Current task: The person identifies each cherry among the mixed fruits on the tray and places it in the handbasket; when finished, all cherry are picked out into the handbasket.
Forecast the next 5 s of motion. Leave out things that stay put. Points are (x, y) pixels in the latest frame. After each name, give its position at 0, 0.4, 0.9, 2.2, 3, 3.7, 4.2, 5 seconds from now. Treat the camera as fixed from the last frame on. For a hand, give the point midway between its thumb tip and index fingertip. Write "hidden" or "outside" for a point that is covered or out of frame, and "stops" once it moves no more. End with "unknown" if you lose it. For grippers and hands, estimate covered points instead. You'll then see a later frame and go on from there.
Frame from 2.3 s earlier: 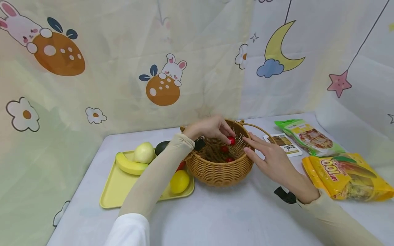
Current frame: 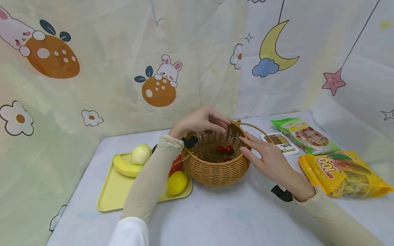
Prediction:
red cherry: hidden (147, 192) (147, 192) (147, 192) (149, 192) (149, 192) (148, 192) (135, 173)
left hand: (229, 128) (205, 125) (165, 151) (147, 193) (150, 194) (151, 193) (150, 193) (135, 175)

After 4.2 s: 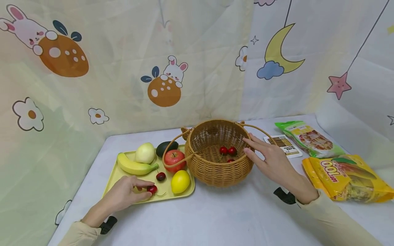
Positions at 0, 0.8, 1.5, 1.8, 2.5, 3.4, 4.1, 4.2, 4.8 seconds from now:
red cherry: (152, 189) (140, 170) (177, 136) (194, 135) (219, 134) (229, 139) (222, 161) stops
left hand: (153, 191) (140, 172) (177, 137) (196, 136) (222, 135) (232, 142) stops

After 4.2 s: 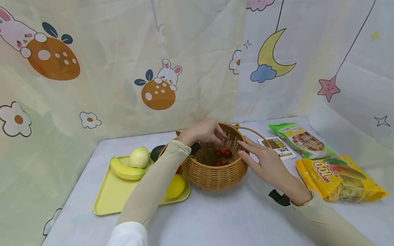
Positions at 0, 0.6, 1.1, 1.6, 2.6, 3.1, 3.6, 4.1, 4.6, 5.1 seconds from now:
left hand: (227, 143) (228, 144) (231, 134) (207, 129) (149, 177) (156, 181) stops

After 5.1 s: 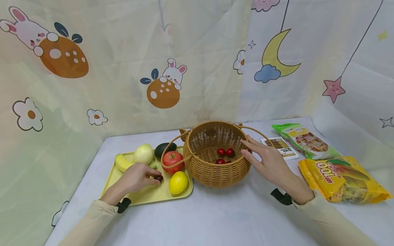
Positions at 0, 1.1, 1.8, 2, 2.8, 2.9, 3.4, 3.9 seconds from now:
dark red cherry: (158, 178) (150, 160) (185, 133) (198, 130) (230, 142) (231, 144) (230, 145) (225, 156)
left hand: (161, 180) (152, 163) (186, 134) (200, 131) (232, 144) stops

